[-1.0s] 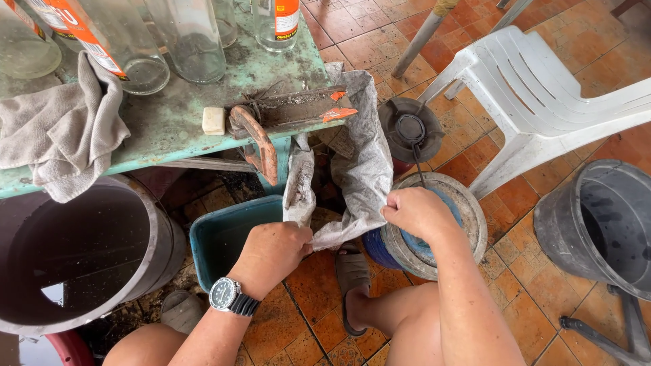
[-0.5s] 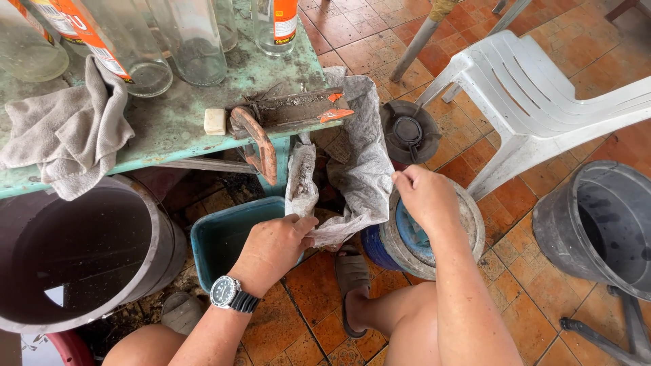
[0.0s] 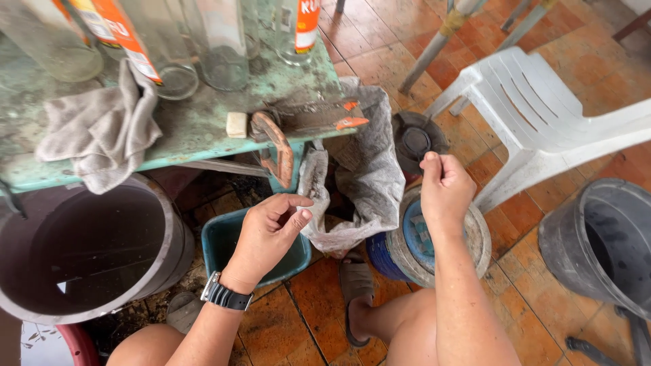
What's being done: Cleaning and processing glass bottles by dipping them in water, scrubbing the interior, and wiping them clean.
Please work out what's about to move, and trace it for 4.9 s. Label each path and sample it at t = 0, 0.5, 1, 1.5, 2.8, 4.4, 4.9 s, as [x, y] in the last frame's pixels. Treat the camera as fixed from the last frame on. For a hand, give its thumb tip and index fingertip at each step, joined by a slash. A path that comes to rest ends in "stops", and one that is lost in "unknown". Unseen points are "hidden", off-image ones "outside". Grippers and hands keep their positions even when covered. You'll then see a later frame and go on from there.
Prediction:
grey cloth rag: [104, 130] [104, 130] [104, 130] [104, 130] [268, 186] [268, 193] [260, 207]
left hand: [310, 210]/[312, 204] [237, 190]/[256, 194] [180, 194]/[200, 201] [159, 190]/[181, 188] [237, 193]/[253, 182] [278, 189]/[293, 177] [254, 205]/[269, 200]
right hand: [431, 154]/[423, 165] [426, 143]/[414, 155] [407, 138]/[396, 149] [197, 161]/[193, 148] [295, 212]/[292, 217] unknown

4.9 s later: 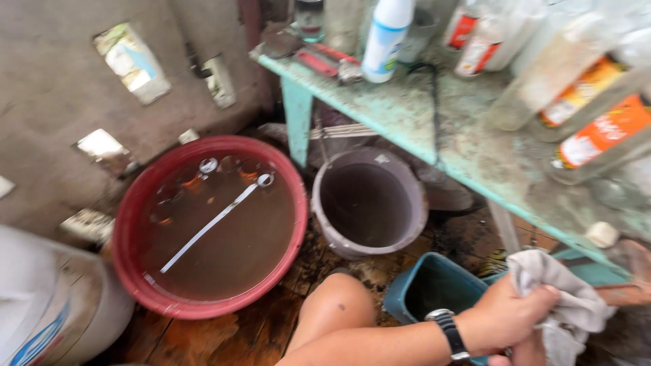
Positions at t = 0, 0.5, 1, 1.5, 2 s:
grey cloth rag: [561, 298] [567, 304] [582, 317] [602, 322] [592, 311]
left hand: [552, 290]/[561, 297] [580, 301]/[588, 291] [599, 314]/[612, 315] [612, 325]/[618, 320] [597, 309]/[599, 303]

